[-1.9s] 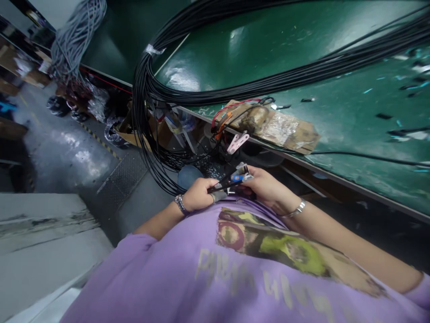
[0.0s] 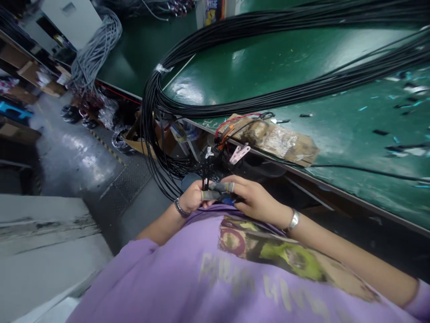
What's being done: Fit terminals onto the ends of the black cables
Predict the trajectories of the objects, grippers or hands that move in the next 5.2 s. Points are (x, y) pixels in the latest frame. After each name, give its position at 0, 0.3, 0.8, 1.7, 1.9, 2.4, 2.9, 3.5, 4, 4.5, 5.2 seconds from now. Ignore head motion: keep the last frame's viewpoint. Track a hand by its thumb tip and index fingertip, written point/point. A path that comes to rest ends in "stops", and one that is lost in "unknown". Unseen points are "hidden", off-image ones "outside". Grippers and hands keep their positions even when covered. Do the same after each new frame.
bunch of black cables with white ends: (206, 184) (208, 185) (210, 186) (201, 171) (203, 162) (210, 160) (210, 163) (210, 183) (210, 185) (214, 189) (222, 200)
left hand: (223, 195)/(214, 197) (222, 195)/(214, 198) (226, 198)/(217, 200) (220, 176)/(216, 176) (221, 167)/(220, 167) (229, 168)/(226, 169) (230, 173)/(227, 174) (227, 192)/(217, 195) (229, 193)/(219, 200) (224, 192)/(220, 193) (216, 196)/(220, 194)
right hand: (238, 200)/(217, 193) (232, 198)/(227, 201) (224, 190)/(231, 192) (244, 156)/(242, 180) (242, 146)/(237, 163) (238, 144)/(238, 159) (249, 142)/(240, 162) (233, 184)/(238, 191) (233, 184)/(237, 194) (229, 195)/(227, 196) (230, 197)/(223, 197)

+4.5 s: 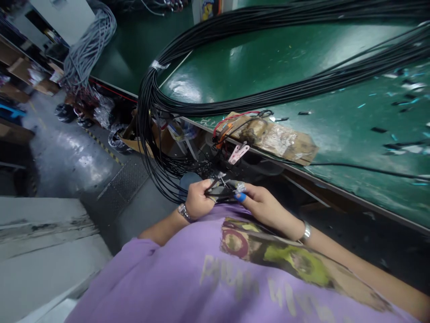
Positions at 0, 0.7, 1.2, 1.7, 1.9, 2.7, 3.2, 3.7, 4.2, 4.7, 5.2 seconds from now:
bunch of black cables with white ends: (212, 188) (221, 200) (220, 199) (211, 183) (208, 183) (217, 188) (213, 186) (225, 203) (215, 192) stops
left hand: (223, 191)/(219, 193) (215, 195)/(219, 193) (216, 196)/(220, 194) (227, 190)/(215, 195) (225, 189)/(215, 194) (232, 202)/(223, 206) (235, 201)/(222, 201) (231, 212)/(224, 210) (238, 204)/(227, 203) (237, 203)/(225, 203) (235, 205)/(222, 205)
right hand: (228, 195)/(226, 195) (228, 197)/(222, 196) (228, 197)/(224, 198) (229, 194)/(229, 202) (231, 195)/(229, 202) (231, 186)/(234, 186) (234, 193)/(235, 195) (237, 192)/(240, 195) (236, 190)/(239, 192) (231, 194)/(233, 186) (241, 188)/(237, 184)

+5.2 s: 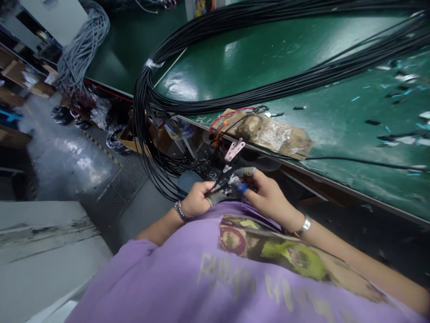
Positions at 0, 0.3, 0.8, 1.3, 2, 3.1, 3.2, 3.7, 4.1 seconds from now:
bunch of black cables with white ends: (214, 188) (215, 190) (198, 177) (212, 182) (210, 185) (206, 183) (206, 183) (210, 186) (202, 181)
left hand: (232, 202)/(220, 202) (232, 201)/(222, 201) (217, 182)/(213, 187) (232, 192)/(218, 194) (229, 195)/(217, 197) (224, 191)/(215, 195) (224, 193)/(214, 195) (228, 197)/(217, 201) (220, 185)/(212, 191)
right hand: (238, 185)/(233, 181) (236, 192)/(229, 185) (241, 185)/(240, 188) (229, 186)/(231, 189) (231, 183)/(229, 182) (226, 190)/(226, 190) (226, 190)/(226, 191) (227, 194)/(230, 193) (233, 189)/(229, 188)

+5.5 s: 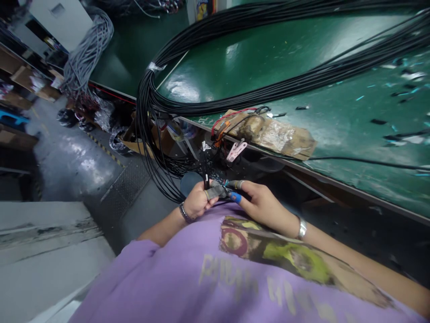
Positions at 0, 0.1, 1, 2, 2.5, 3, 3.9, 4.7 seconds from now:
left hand: (224, 186)/(217, 193) (224, 186)/(216, 194) (224, 187)/(216, 192) (223, 185)/(216, 191) (225, 186)/(215, 190) (227, 187)/(217, 190) (223, 191)/(216, 190) (223, 198)/(218, 198)

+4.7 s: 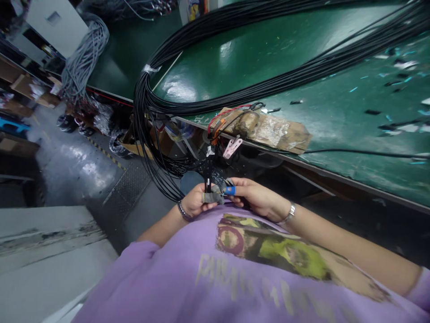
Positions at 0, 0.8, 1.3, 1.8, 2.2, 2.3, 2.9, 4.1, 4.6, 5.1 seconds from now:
bunch of black cables with white ends: (208, 185) (206, 180) (209, 183) (208, 182) (207, 182) (208, 182) (206, 178) (215, 176) stops
left hand: (221, 195)/(217, 196) (226, 180)/(217, 187) (230, 190)/(218, 196) (228, 189)/(218, 194) (228, 189)/(219, 193) (228, 189)/(219, 193) (227, 180)/(218, 185) (232, 185)/(222, 190) (231, 189)/(219, 192) (232, 184)/(222, 188)
right hand: (221, 190)/(230, 192) (229, 200)/(225, 202) (219, 183)/(225, 183) (232, 185)/(232, 188) (228, 175)/(234, 182) (228, 178)/(234, 184) (233, 186)/(236, 185) (230, 176)/(239, 180) (244, 182)/(239, 183) (234, 179)/(240, 183)

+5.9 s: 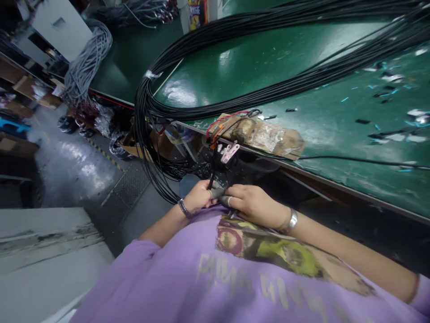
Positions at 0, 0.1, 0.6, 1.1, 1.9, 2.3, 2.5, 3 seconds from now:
left hand: (226, 192)/(217, 195) (226, 187)/(217, 191) (231, 195)/(223, 197) (230, 195)/(221, 197) (227, 189)/(221, 192) (232, 198)/(223, 198) (231, 193)/(221, 195) (230, 195)/(222, 196)
right hand: (231, 202)/(226, 206) (232, 194)/(229, 196) (221, 189)/(230, 191) (223, 192)/(228, 190) (230, 178)/(229, 182) (222, 186)/(224, 186) (225, 194)/(224, 182) (227, 182)/(227, 183)

